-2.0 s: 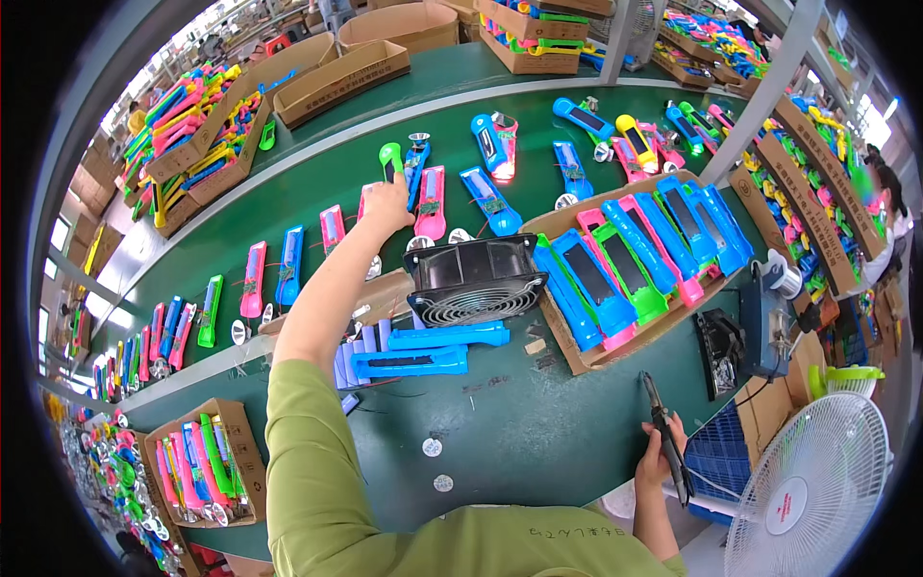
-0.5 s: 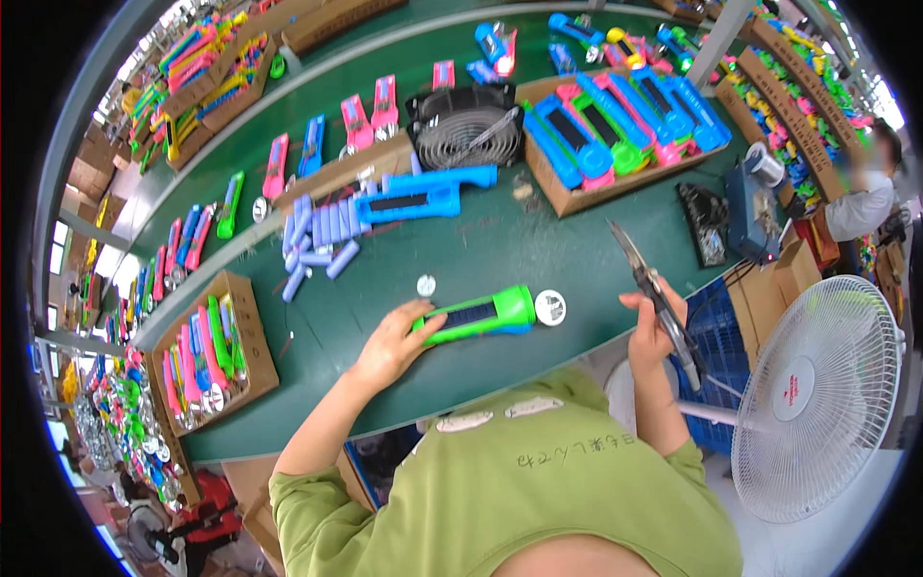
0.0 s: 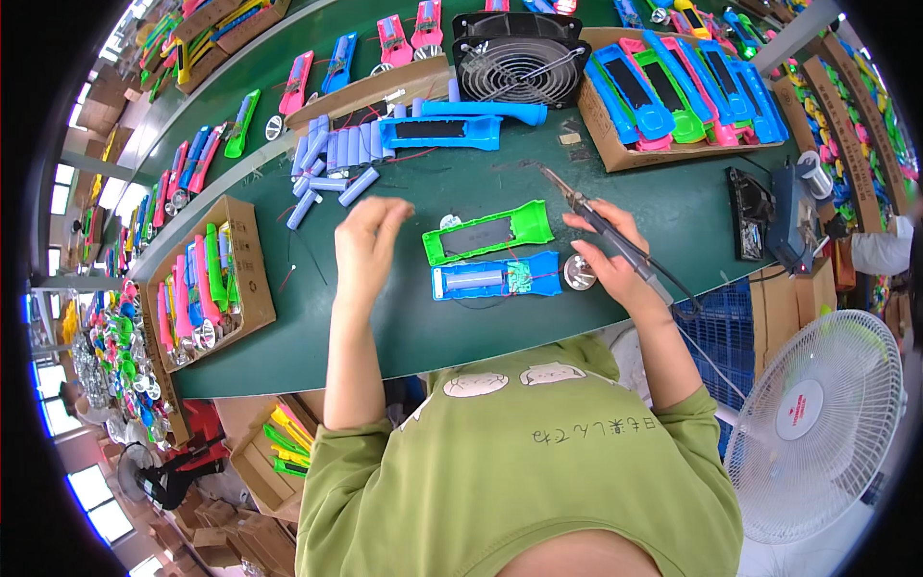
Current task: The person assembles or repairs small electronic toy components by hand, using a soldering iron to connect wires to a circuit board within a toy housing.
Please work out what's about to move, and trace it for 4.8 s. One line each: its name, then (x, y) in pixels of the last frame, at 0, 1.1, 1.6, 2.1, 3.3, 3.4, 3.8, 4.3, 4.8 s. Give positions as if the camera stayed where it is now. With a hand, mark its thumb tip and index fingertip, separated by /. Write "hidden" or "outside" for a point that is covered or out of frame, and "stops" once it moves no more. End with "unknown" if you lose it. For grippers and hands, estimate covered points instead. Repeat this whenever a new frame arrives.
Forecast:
soldering iron: (606, 231) (562, 237) (577, 226) (637, 244) (629, 241) (634, 253) (565, 264) (575, 256) (648, 273)
green cover with solar panel: (487, 232) (491, 226) (508, 221) (512, 232) (515, 229) (515, 229) (515, 229) (512, 226) (501, 237)
left hand: (406, 211)/(406, 206) (514, 256)/(506, 255) (521, 263)/(522, 254) (513, 233)/(516, 232) (511, 234)/(512, 233) (510, 233)/(511, 232) (511, 233)/(511, 230) (474, 294)/(484, 208) (459, 270)/(443, 248)
right hand: (577, 245)/(593, 210) (557, 249)/(552, 213) (568, 236)/(569, 199) (609, 251)/(621, 232) (614, 242)/(616, 231) (615, 254)/(619, 239) (542, 300)/(562, 239) (549, 287)/(571, 229) (613, 279)/(644, 249)

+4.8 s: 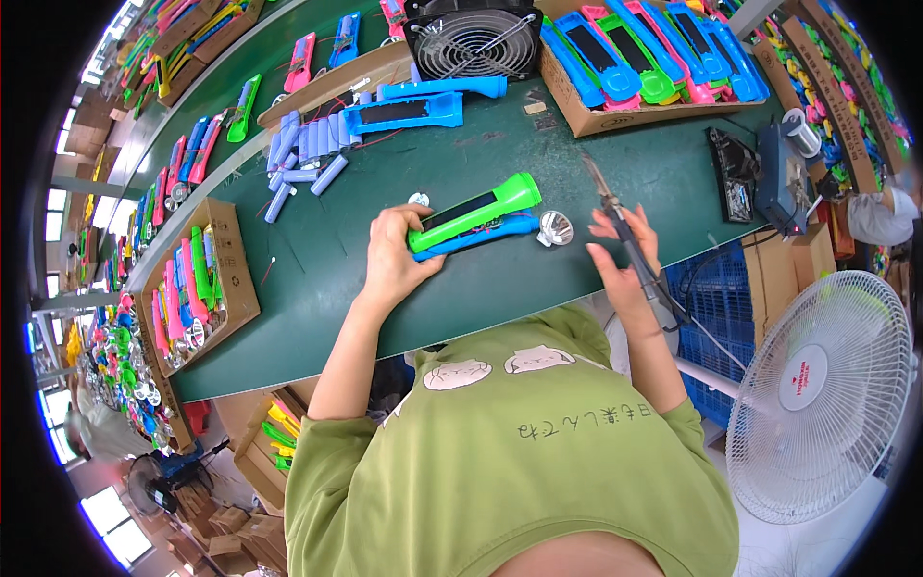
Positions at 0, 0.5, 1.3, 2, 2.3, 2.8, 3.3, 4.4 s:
soldering iron: (626, 238) (688, 249) (681, 239) (753, 229) (685, 66) (709, 151) (561, 250) (550, 225)
green cover with solar panel: (475, 212) (478, 2) outside stops
blue housing with circuit board: (477, 237) (480, 30) outside outside outside outside hidden hidden
pink housing with circuit board: hidden outside outside (473, 221) (464, 245) (449, 266) (457, 263) (457, 263)
blue cover with solar panel: (660, 45) (660, 45) (660, 45) (660, 45) (660, 45) (640, 76) (498, 231) (487, 234)
left hand: (435, 248)/(415, 226) (429, 59)/(391, 19) outside (463, 259)/(480, 209) (470, 258)/(465, 222) (482, 273)/(484, 262) (433, 229)/(427, 217) (441, 235)/(443, 235)
right hand: (590, 247)/(620, 213) (677, 246)/(688, 234) (669, 238)/(684, 225) (754, 226)/(754, 216) (671, 66)/(688, 38) (688, 135)/(708, 110) (555, 261)/(553, 237) (531, 228)/(530, 221)

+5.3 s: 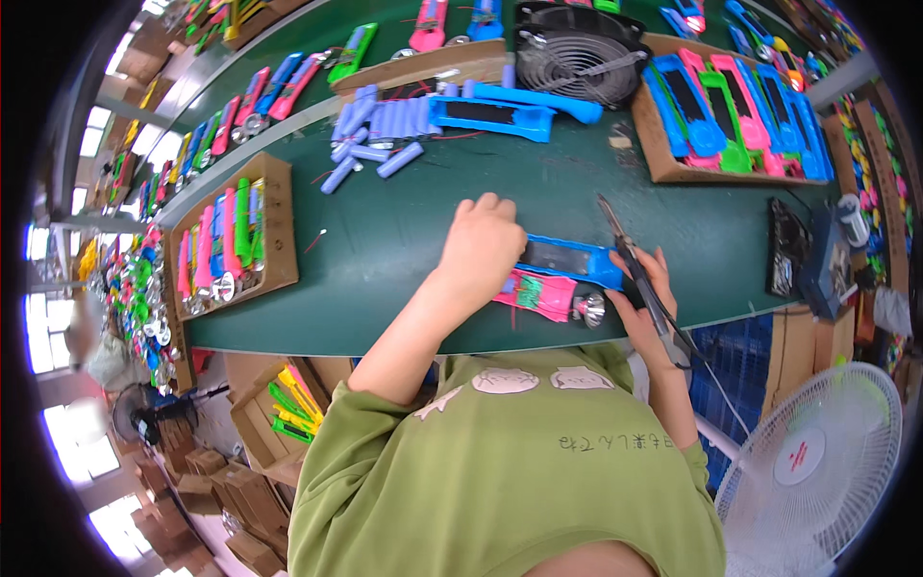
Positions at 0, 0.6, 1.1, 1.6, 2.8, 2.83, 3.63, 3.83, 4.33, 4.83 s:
soldering iron: (636, 271) (615, 276) (646, 271) (641, 271) (607, 268) (608, 267) (640, 324) (635, 322) (630, 317) (637, 323)
pink housing with circuit board: (522, 291) (522, 291) (522, 291) (522, 291) (541, 268) stops
blue cover with solar panel: (565, 260) (539, 251) (552, 223) stops
left hand: (511, 247)/(512, 244) (544, 266)/(551, 261) (535, 255)/(539, 254) (535, 253)/(537, 252) (526, 290)/(539, 279) (527, 290)/(541, 279) (539, 280)/(537, 274) (536, 279)/(533, 275) stops
right hand: (610, 290)/(633, 255) (587, 287)/(604, 245) (632, 272)/(635, 258) (622, 270)/(625, 258) (574, 299)/(586, 241) (574, 300)/(588, 242) (626, 326)/(639, 312) (619, 323)/(631, 306) (614, 316)/(622, 299) (620, 326)/(627, 307)

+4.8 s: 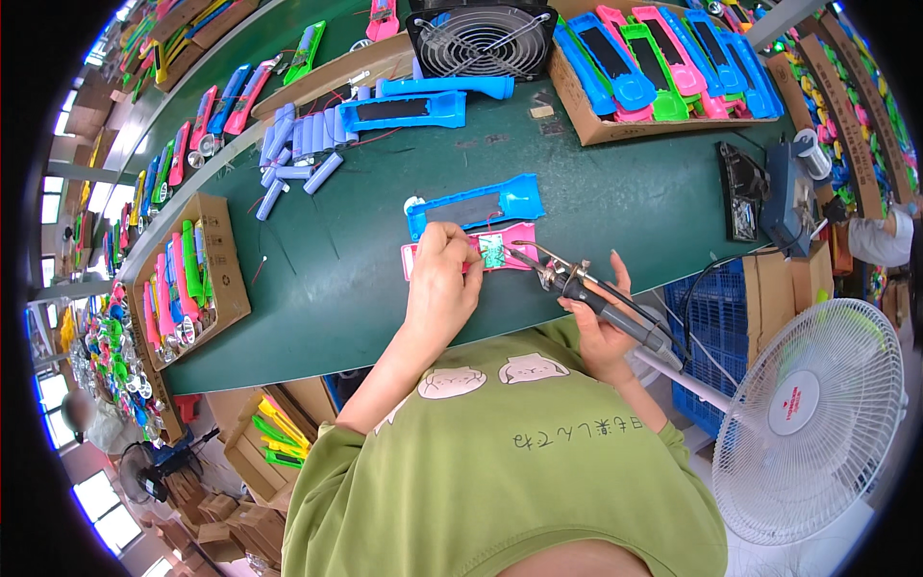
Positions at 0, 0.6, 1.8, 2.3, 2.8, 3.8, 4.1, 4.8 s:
soldering iron: (588, 296) (590, 297) (589, 296) (625, 284) (678, 271) (686, 258) stops
pink housing with circuit board: (472, 251) (470, 250) (473, 253) (474, 250) (477, 252) outside outside outside
blue cover with solar panel: (475, 208) (475, 208) (475, 208) (475, 208) (460, 224) outside outside outside
bunch of pink housings: hidden hidden hidden hidden hidden outside (520, 1) outside
left hand: (474, 263)/(472, 259) (425, 284)/(422, 266) (472, 287)/(487, 271) (466, 271)/(474, 256) (419, 258)/(408, 237) outside outside (416, 5)/outside
right hand: (572, 301)/(575, 281) (573, 298)/(579, 281) (569, 297)/(578, 283) (612, 281)/(622, 263) (668, 254)/(680, 239) (676, 244)/(684, 235) (676, 246)/(682, 237) (684, 244)/(692, 235)

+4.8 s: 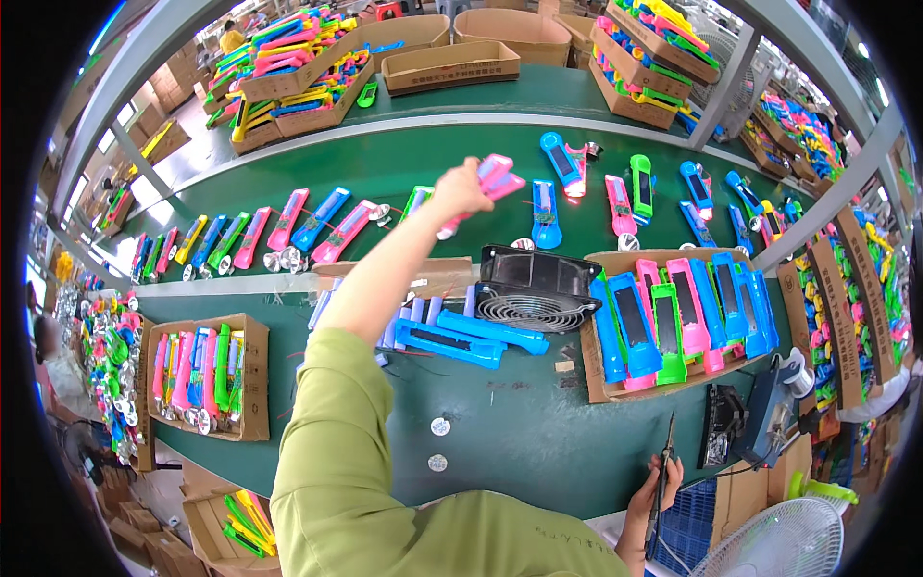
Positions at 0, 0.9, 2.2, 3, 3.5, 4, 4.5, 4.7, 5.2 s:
soldering iron: (662, 480) (669, 465) (680, 450) (691, 470) (708, 455) (675, 354) (704, 376) (724, 423) (564, 467)
bunch of pink housings: (482, 189) (351, 216) (212, 317) (218, 374) stops
pink housing with circuit board: (288, 219) (288, 219) (288, 219) (288, 219) (288, 219) (245, 235) (447, 484) (451, 497) (452, 507)
blue cover with solar panel: (633, 323) (633, 323) (633, 323) (633, 323) (633, 323) (633, 323) (648, 336) (659, 388) (490, 469)
left hand: (481, 208)/(466, 170) (352, 240)/(331, 187) (211, 331)/(197, 294) (202, 274)/(190, 278) (322, 193)/(309, 179) (247, 215)/(249, 187) (414, 469)/(406, 461) (430, 487)/(432, 485) (440, 471)/(439, 465)
right hand: (658, 469)/(667, 461) (666, 458)/(679, 446) (672, 453)/(683, 442) (687, 459)/(699, 448) (704, 449)/(717, 439) (658, 365)/(683, 334) (699, 354)/(709, 328) (706, 414)/(721, 397) (550, 458)/(554, 447)

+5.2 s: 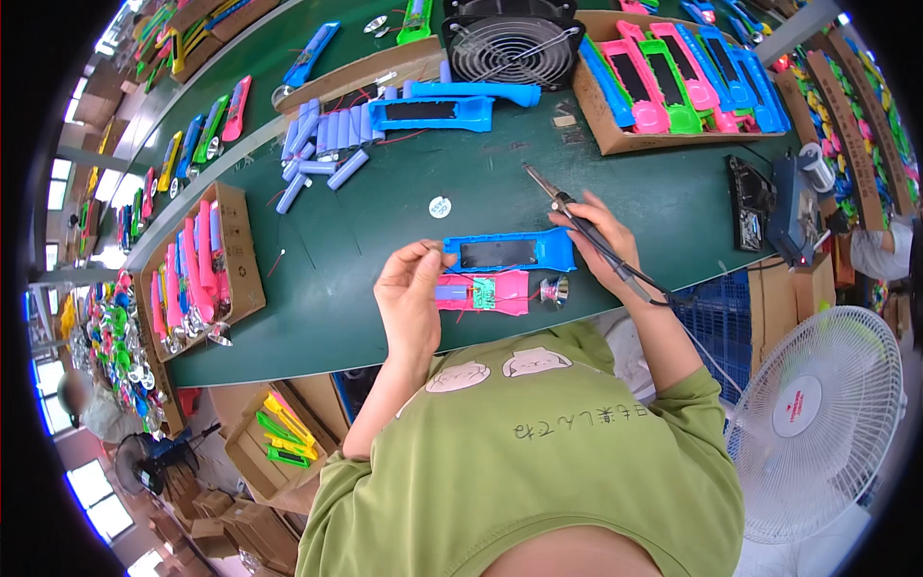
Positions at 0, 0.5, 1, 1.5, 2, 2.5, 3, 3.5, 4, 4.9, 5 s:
soldering iron: (591, 235) (576, 248) (562, 246) (559, 246) (602, 263) (591, 249) (589, 250) (608, 244) (589, 239) (534, 277) (533, 274)
blue cover with solar panel: (508, 252) (494, 254) (495, 254) (495, 254) (503, 253) (509, 253) (500, 251) (471, 251) stops
left hand: (449, 261)/(447, 253) (453, 269)/(458, 261) (447, 260)/(449, 258) (447, 254)/(449, 252) (446, 254)/(447, 253) (447, 253)/(449, 249) (499, 276)/(502, 270) (477, 257)/(482, 251) stops
right hand: (573, 229)/(574, 209) (558, 255)/(557, 237) (546, 247)/(543, 240) (539, 249)/(536, 242) (576, 258)/(579, 236) (565, 275)/(584, 233) (559, 269)/(576, 225) (581, 255)/(586, 233) (569, 242)/(567, 232) (516, 315)/(526, 248) (513, 317)/(521, 248)

